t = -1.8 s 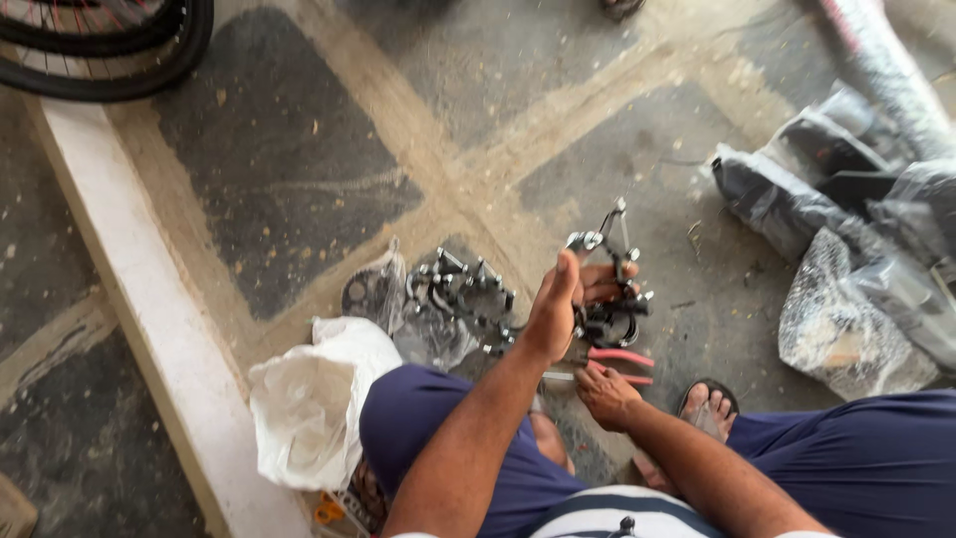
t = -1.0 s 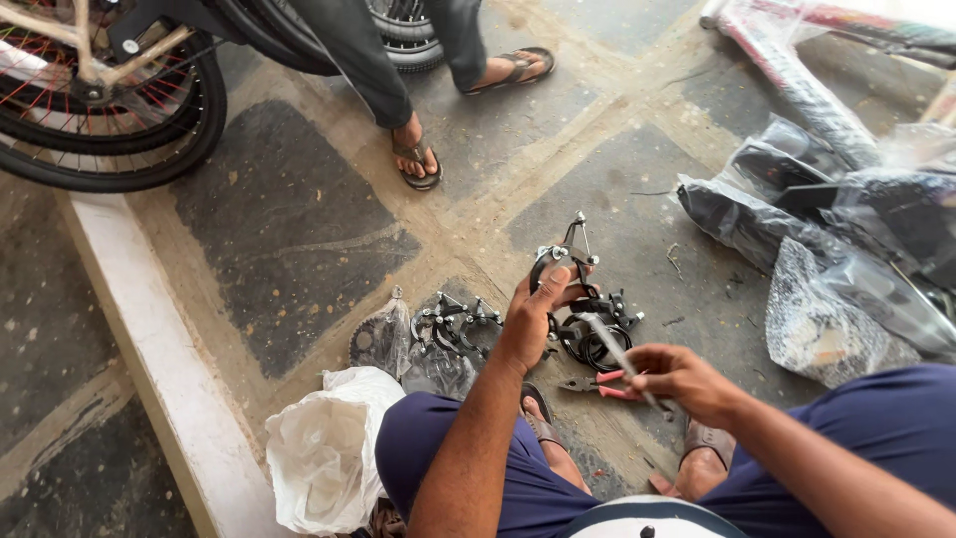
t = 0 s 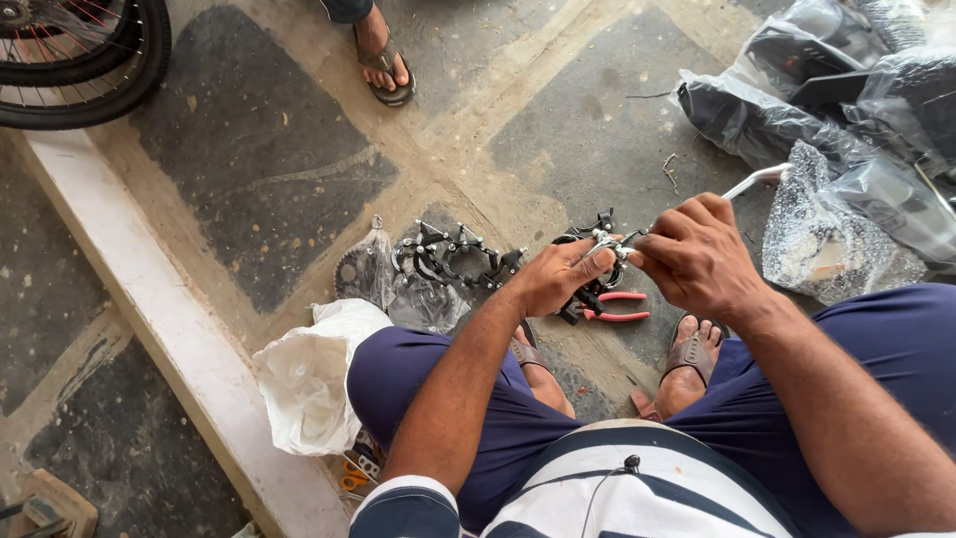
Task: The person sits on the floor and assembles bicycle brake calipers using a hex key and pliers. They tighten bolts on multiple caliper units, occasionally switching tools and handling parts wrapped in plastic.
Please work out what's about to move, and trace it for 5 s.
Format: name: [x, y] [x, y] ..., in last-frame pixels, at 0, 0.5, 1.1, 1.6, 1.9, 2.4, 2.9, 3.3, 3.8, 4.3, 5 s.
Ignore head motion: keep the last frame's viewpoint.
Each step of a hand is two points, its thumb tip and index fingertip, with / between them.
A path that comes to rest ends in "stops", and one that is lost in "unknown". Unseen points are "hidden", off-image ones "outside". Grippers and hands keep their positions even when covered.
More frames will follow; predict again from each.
black brake caliper: [600, 257] [599, 260] [591, 245] [572, 200] [561, 193] [588, 211] [606, 230] [603, 241] [594, 219] [606, 235] [586, 201]
silver bent socket wrench: [708, 202] [697, 214] [734, 209] [649, 260] [643, 265] [652, 231] [658, 282] [713, 196] [674, 222] [699, 262] [647, 265]
left hand: [603, 250]/[612, 244] [611, 265]/[614, 261] [590, 240]/[611, 252] [534, 198]/[592, 212] [531, 199]/[585, 205] [566, 221]/[594, 205] [593, 246]/[615, 214] [575, 221]/[611, 244] [562, 211]/[607, 228] [597, 242]/[614, 222] [567, 217]/[592, 224]
right hand: [629, 260]/[639, 253] [630, 267]/[636, 250] [644, 261]/[663, 252] [624, 255]/[628, 262] [615, 258]/[626, 273] [652, 227]/[653, 248] [640, 245]/[640, 267] [633, 265]/[649, 259] [646, 236]/[662, 235] [653, 256]/[635, 241] [606, 262]/[617, 230]

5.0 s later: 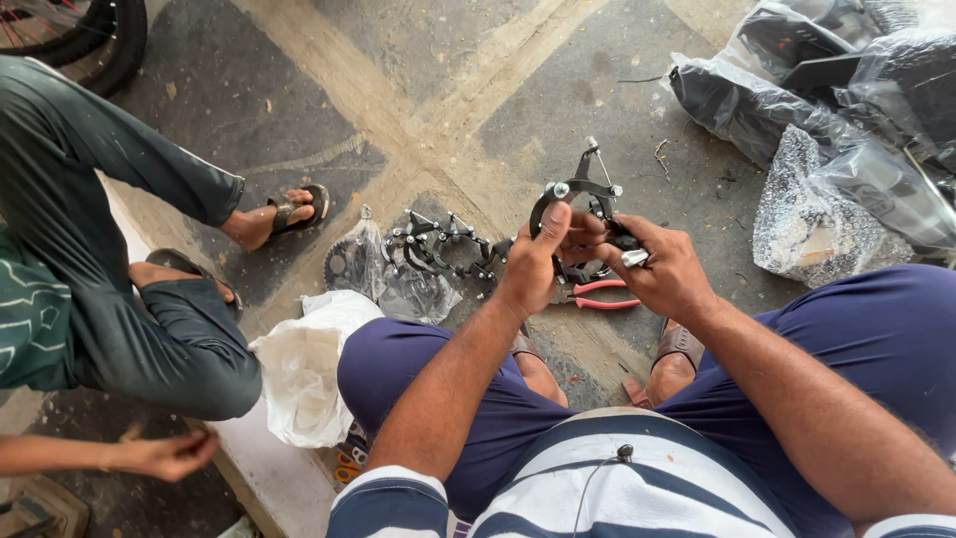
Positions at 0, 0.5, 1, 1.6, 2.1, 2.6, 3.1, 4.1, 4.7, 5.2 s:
black brake caliper: [578, 194] [584, 200] [573, 198] [599, 213] stops
silver bent socket wrench: [639, 259] [640, 261] [636, 249] [651, 232] [690, 244] [733, 184] [671, 226] [658, 285] [657, 246] [658, 252]
left hand: [559, 210]/[584, 217] [573, 223]/[590, 200] [576, 214]/[602, 189] [611, 254]/[612, 170] [617, 243]/[618, 170] [613, 222]/[624, 228] [602, 231]/[619, 196] [593, 243]/[612, 194] [601, 258]/[624, 194] [596, 247]/[621, 190]
right hand: [599, 256]/[610, 223] [605, 252]/[614, 225] [604, 246]/[616, 206] [640, 202]/[647, 189] [652, 199]/[662, 214] [645, 221]/[662, 215] [658, 211]/[659, 222] [644, 217]/[637, 243] [641, 232]/[645, 247] [648, 248]/[658, 254]

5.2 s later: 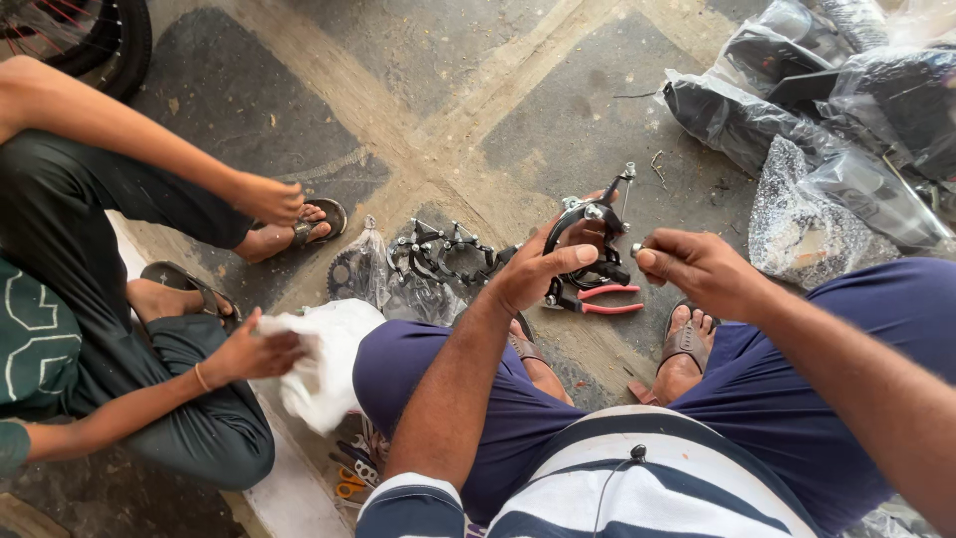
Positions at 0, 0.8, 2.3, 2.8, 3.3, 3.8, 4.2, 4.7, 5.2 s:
black brake caliper: [592, 224] [601, 234] hidden [443, 243] stops
silver bent socket wrench: [651, 257] [698, 234] [643, 264] [586, 333] stops
black brake lever: hidden hidden [576, 203] [576, 203] [576, 203] [579, 204] [571, 231] [549, 190] [541, 197]
black brake lever: hidden hidden hidden hidden hidden hidden hidden [566, 232] [552, 256]
coiled black brake cable: hidden hidden [553, 234] [553, 234] [528, 220] [491, 248] [460, 270] stops
left hand: [590, 255]/[612, 200] [596, 266]/[617, 218] [540, 227]/[514, 189] [553, 231]/[533, 187] [549, 238]/[531, 191] [547, 247]/[528, 200] [551, 241]/[533, 198] [556, 192]/[562, 196] [534, 191]/[543, 205]
right hand: [639, 256]/[649, 262] [635, 255]/[647, 256] [594, 304]/[599, 296] [581, 284]/[593, 258] [556, 270]/[557, 252] [554, 277]/[548, 248] [564, 283]/[572, 266] [595, 206]/[572, 211] [578, 225]/[561, 222]

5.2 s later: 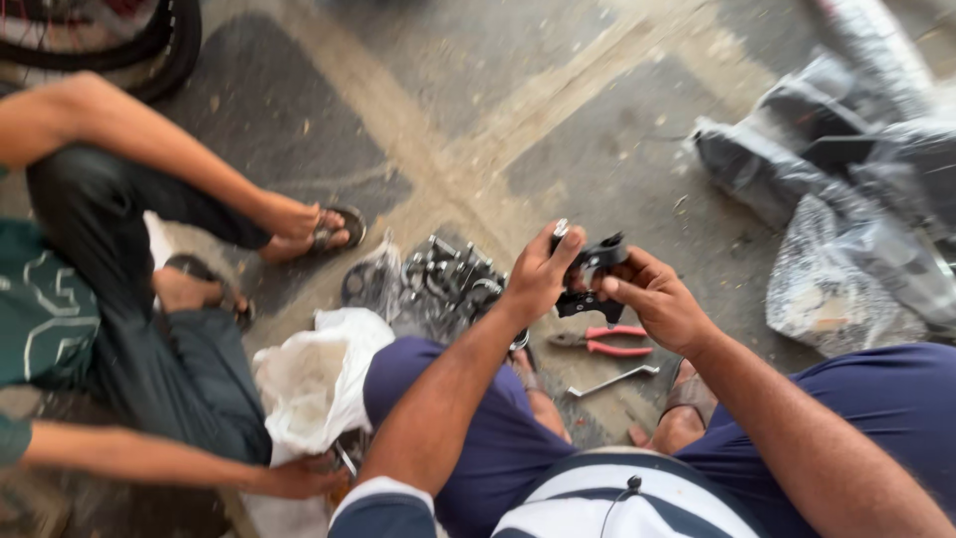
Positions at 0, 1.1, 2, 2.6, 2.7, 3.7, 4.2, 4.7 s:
red-handled pliers: [600, 341] [600, 341] [600, 341] [600, 341] [600, 341] [600, 343] [668, 261] [639, 266]
black brake lever: [589, 251] [578, 245] [556, 222] [597, 250] [596, 249] [579, 245] [584, 254] [583, 271]
black brake lever: [589, 303] [592, 317] [573, 329] [561, 324] stops
left hand: [575, 233]/[580, 246] [557, 209]/[562, 241] [532, 193]/[545, 210] [596, 244]/[596, 244] [595, 243]/[597, 232] [591, 237]/[581, 209] [600, 239]/[595, 225] [602, 252]/[607, 243]
right hand: [615, 271]/[596, 265] [602, 270]/[589, 264] [576, 342]/[586, 338] [616, 265]/[623, 236] [615, 270]/[623, 243] [604, 351]/[616, 342] [662, 315]/[659, 298] [636, 303]/[633, 272]

